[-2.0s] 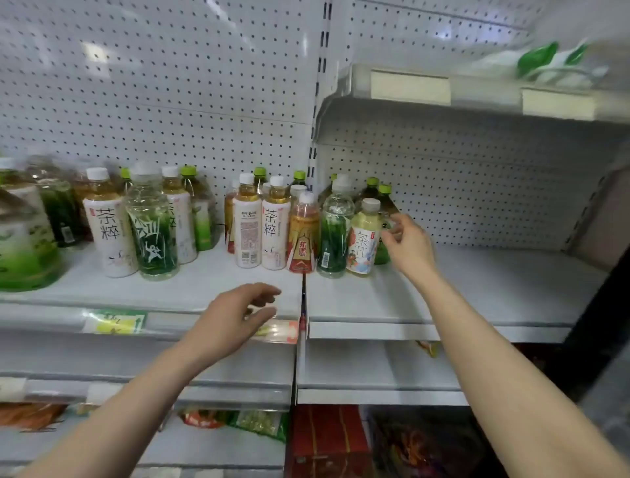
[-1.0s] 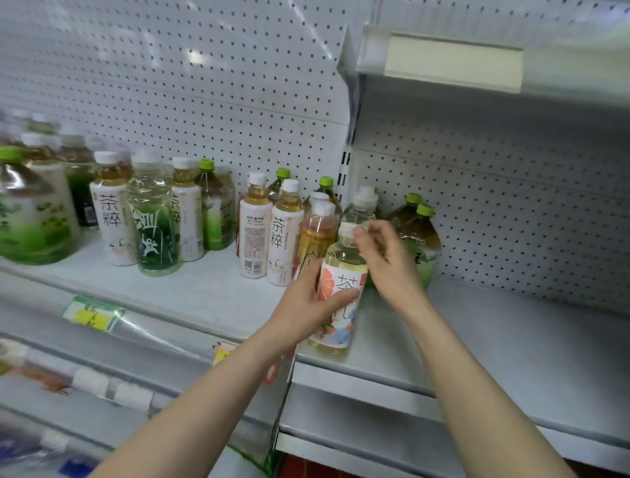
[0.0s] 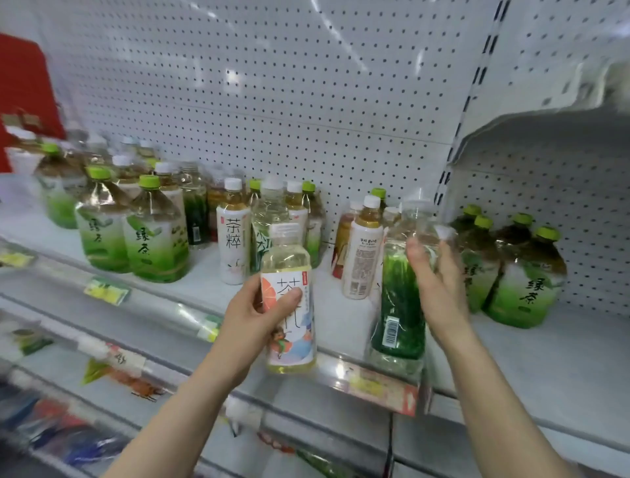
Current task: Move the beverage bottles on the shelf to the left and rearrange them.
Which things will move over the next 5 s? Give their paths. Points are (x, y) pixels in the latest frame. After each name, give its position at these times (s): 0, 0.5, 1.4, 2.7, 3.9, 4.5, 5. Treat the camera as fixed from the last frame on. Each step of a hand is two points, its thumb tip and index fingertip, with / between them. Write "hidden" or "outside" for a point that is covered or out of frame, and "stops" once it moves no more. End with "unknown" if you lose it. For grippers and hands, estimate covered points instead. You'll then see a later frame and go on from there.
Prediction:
pale yellow tea bottle with colorful fruit label: (288, 304) (134, 296) (166, 262) (226, 246) (226, 246) (226, 246) hidden
clear sports drink bottle with green label: (404, 294) (176, 275) (191, 224) (182, 215) (91, 258) outside outside
clear sports drink bottle with green label: (269, 219) (269, 219) (269, 219) hidden (68, 268) outside outside
left hand: (297, 296)/(290, 284) (138, 285)/(141, 275) (160, 263)/(173, 243) (215, 257)/(237, 234) (51, 267)/(91, 267) outside outside
right hand: (411, 241)/(432, 225) (222, 237)/(251, 235) (234, 204)/(254, 205) (217, 192)/(250, 196) (118, 232)/(189, 215) outside outside/(45, 133)

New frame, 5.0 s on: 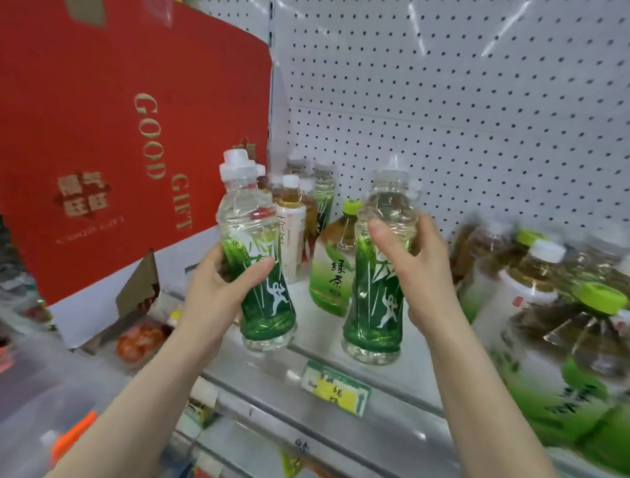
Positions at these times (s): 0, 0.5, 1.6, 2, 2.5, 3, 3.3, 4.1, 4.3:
clear sports drink bottle with green label: (381, 266) (306, 214) (364, 93) (363, 93) (315, 173) (292, 191) stops
clear sports drink bottle with green label: (254, 256) (234, 233) (228, 220) stops
gold and red energy drink bottle: hidden (270, 193) (307, 218) (317, 144) (284, 116) (287, 134) (296, 158) (214, 216) (206, 219)
left hand: (274, 263)/(258, 243) (251, 244)/(231, 220) (309, 194)/(304, 180) (319, 87)/(311, 64) (250, 45)/(234, 29) (257, 61)/(246, 43) (273, 82)/(268, 64) (227, 245)/(220, 215) (210, 245)/(213, 215)
right hand: (371, 223)/(401, 198) (322, 200)/(369, 173) (374, 94)/(404, 86) (375, 90)/(405, 84) (312, 164)/(329, 137) (314, 147)/(324, 149) (283, 145)/(290, 137) (277, 200)/(298, 188) (275, 200)/(304, 196)

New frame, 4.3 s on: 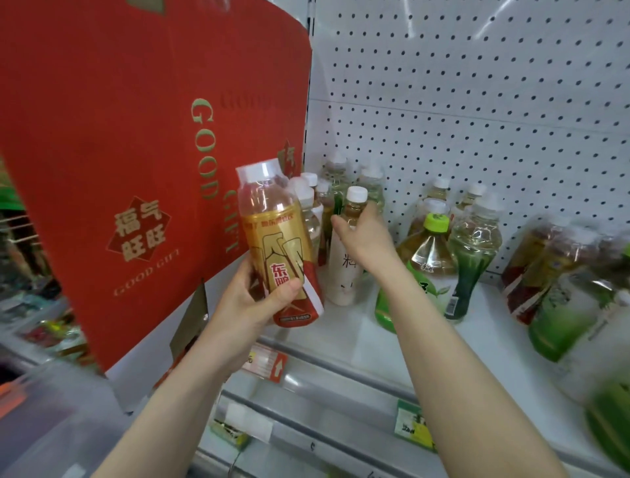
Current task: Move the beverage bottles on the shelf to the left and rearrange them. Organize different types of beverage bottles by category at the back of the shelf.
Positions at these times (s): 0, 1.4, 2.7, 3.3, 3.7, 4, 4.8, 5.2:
clear sports drink bottle with green label: (307, 222) (307, 222) (307, 222) (307, 222) (307, 222) (307, 222) (302, 260) (295, 256)
gold and red energy drink bottle: (280, 248) (266, 258) (263, 276) (357, 307) (418, 336) (449, 347) (554, 346) (529, 345)
white-label tea bottle: (346, 248) (405, 285) stops
gold and red energy drink bottle: (324, 215) (328, 216) (331, 279) (514, 345) (543, 318) (541, 295) stops
left hand: (301, 285)/(285, 242) (283, 280)/(260, 243) (269, 306)/(258, 264) (372, 357)/(354, 290) (452, 389)/(421, 327) (487, 401)/(447, 332) (319, 263)/(286, 221) (316, 234)/(291, 198)
right hand: (334, 214)/(360, 207) (321, 182)/(322, 169) (322, 261)/(365, 226) (521, 311)/(576, 265) (543, 296)/(594, 265) (550, 279)/(612, 241) (544, 313)/(602, 275) (386, 240)/(399, 210)

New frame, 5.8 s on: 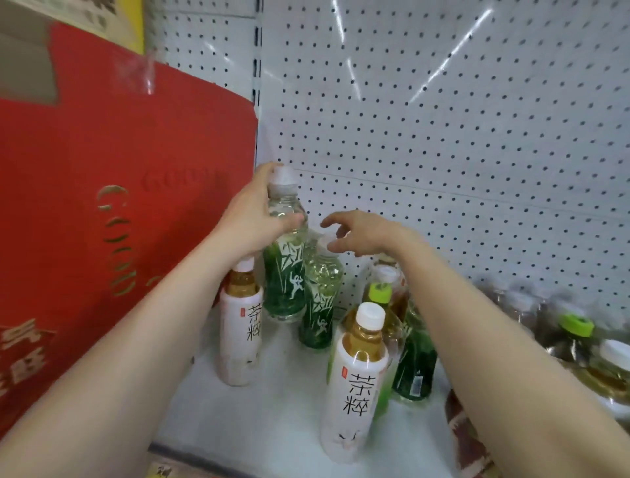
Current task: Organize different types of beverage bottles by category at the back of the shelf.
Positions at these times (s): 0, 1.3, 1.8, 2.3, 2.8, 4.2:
clear sports drink bottle with green label: (285, 248) (273, 281) stops
clear sports drink bottle with green label: (416, 350) (416, 350) (426, 337) (585, 293) outside outside
left hand: (306, 220)/(286, 168) (314, 222)/(319, 196) (401, 332)/(402, 318) (523, 344)/(489, 263) outside outside
right hand: (328, 244)/(320, 223) (391, 218)/(390, 202) (418, 291)/(442, 259) outside outside outside

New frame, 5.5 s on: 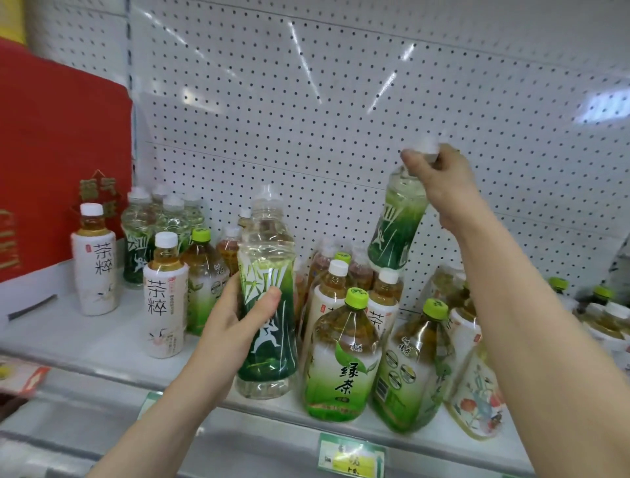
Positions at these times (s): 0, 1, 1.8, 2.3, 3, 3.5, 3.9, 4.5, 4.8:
clear sports drink bottle with green label: (267, 296) outside (48, 236) (108, 247) (79, 249) (93, 240) (90, 225) (90, 225) (68, 223)
clear sports drink bottle with green label: (402, 212) (99, 199) outside outside outside outside (13, 219) (32, 229) (49, 226)
white-label tea bottle: (94, 261) (94, 261) (93, 259) (93, 258) (29, 261) (47, 277) (56, 276) (54, 280) (50, 276)
left hand: (285, 294)/(266, 270) (0, 235)/(14, 211) (70, 244)/(67, 216) (118, 262)/(90, 240) (57, 267)/(35, 242) (73, 284)/(51, 256) (81, 281)/(64, 254) (78, 287)/(63, 259) (75, 285)/(57, 252)
right hand: (403, 149)/(411, 153) (123, 152)/(168, 151) (68, 150)/(89, 170) (107, 203)/(139, 196) (76, 215)/(95, 195) (92, 213)/(100, 184) (135, 215)/(134, 213) (129, 220)/(134, 206) (77, 208)/(94, 184)

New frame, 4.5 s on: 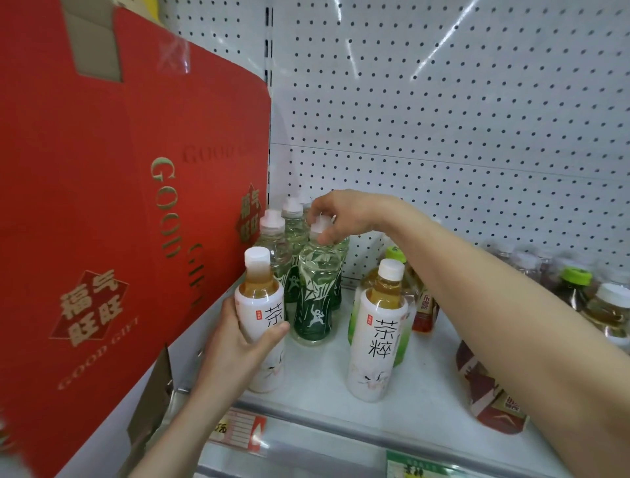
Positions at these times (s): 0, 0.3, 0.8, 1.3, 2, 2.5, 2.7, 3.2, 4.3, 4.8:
white-label tea bottle: (378, 333) (378, 333) (378, 333) (378, 333) (417, 348) (351, 331) (351, 334) (353, 334) hidden hidden
clear sports drink bottle with green label: (275, 254) (277, 256) (288, 263) stops
clear sports drink bottle with green label: (318, 286) (329, 278) stops
white-label tea bottle: (261, 320) (255, 316) (254, 310) (291, 310) (336, 332) (289, 316) (289, 316) (288, 307) stops
gold and red energy drink bottle: (425, 307) (425, 307) (425, 307) (425, 307) (425, 307) (425, 307) (425, 307) (427, 288) (391, 332) (357, 338)
gold and red energy drink bottle: hidden hidden hidden hidden hidden (402, 247) (402, 247) (402, 247) hidden (446, 286)
left hand: (286, 327)/(257, 294) (279, 323)/(251, 286) (279, 317)/(252, 280) (315, 320)/(293, 280) (359, 345)/(335, 303) (313, 325)/(283, 288) (312, 330)/(279, 289) (354, 319)/(342, 273) (403, 359)/(391, 310) (363, 357)/(359, 314)
right hand: (315, 243)/(309, 223) (265, 234)/(264, 202) (292, 239)/(299, 217) (395, 233)/(400, 224) (393, 324)/(420, 298) (325, 313)/(354, 287) (328, 317)/(349, 288) (415, 249)/(439, 247) (390, 252)/(404, 244) (435, 241)/(460, 233)

